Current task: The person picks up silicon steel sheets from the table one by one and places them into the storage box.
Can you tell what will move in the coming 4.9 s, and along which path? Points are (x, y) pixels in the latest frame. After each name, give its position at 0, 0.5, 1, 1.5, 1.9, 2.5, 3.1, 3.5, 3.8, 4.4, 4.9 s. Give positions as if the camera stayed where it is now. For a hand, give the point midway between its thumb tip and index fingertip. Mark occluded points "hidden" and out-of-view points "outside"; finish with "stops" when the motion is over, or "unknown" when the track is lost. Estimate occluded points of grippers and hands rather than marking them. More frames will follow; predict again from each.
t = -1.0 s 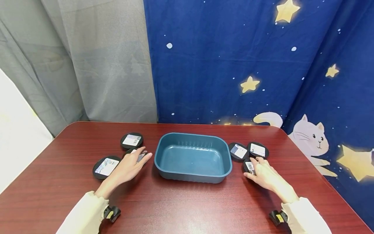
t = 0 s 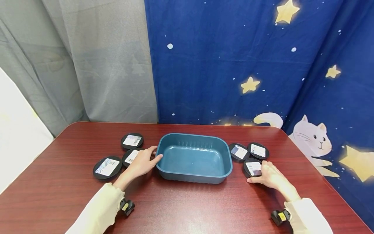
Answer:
black round steel sheet with white label: (253, 168) (253, 168) (253, 169) (252, 169) (252, 167) (251, 159) (242, 151) (230, 150) (221, 150) (210, 152) (208, 156)
right hand: (254, 174) (251, 172) (253, 172) (251, 173) (251, 170) (248, 159) (241, 153) (228, 152) (219, 151) (209, 153) (207, 160)

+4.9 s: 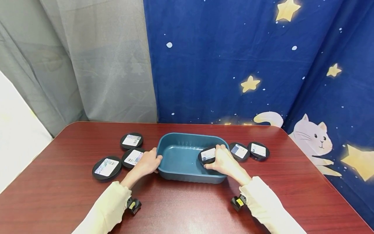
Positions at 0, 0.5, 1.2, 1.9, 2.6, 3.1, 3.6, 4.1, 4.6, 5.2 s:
right hand: (207, 160) (207, 162) (207, 164) (208, 162) (214, 148) (240, 145) (256, 148) (255, 156) stops

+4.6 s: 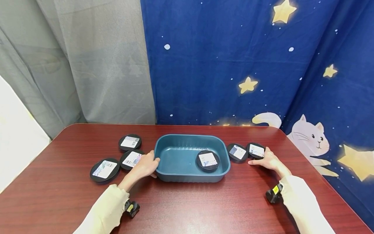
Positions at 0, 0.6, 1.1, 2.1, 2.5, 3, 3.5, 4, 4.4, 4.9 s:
black round steel sheet with white label: (257, 151) (256, 151) (257, 151) (259, 149) (256, 147) (250, 146) (241, 142) (227, 144) (219, 147) (214, 149)
right hand: (254, 156) (254, 155) (256, 156) (259, 151) (255, 148) (248, 147) (240, 144) (225, 146) (217, 148) (212, 150)

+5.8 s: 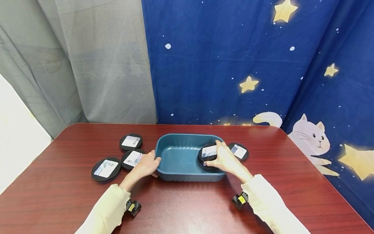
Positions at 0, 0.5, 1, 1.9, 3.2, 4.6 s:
right hand: (207, 152) (207, 157) (207, 159) (210, 150) (242, 147) (236, 156)

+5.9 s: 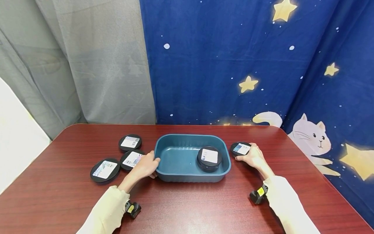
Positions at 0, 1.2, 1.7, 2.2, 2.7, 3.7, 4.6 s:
black round steel sheet with white label: (241, 149) (243, 144) (238, 141) (228, 144) (220, 147) (212, 151) (210, 152)
right hand: (241, 152) (242, 145) (236, 143) (226, 145) (217, 149) (211, 152) (209, 153)

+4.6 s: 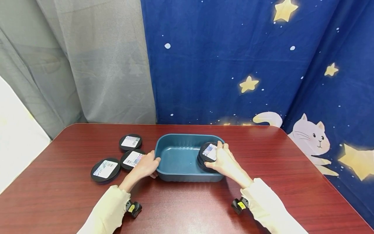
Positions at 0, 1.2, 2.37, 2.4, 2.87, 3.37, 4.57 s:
left hand: (155, 158) (156, 158) (156, 157) (156, 156) (131, 148) (103, 164) (100, 174)
right hand: (209, 153) (225, 155) (222, 161) stops

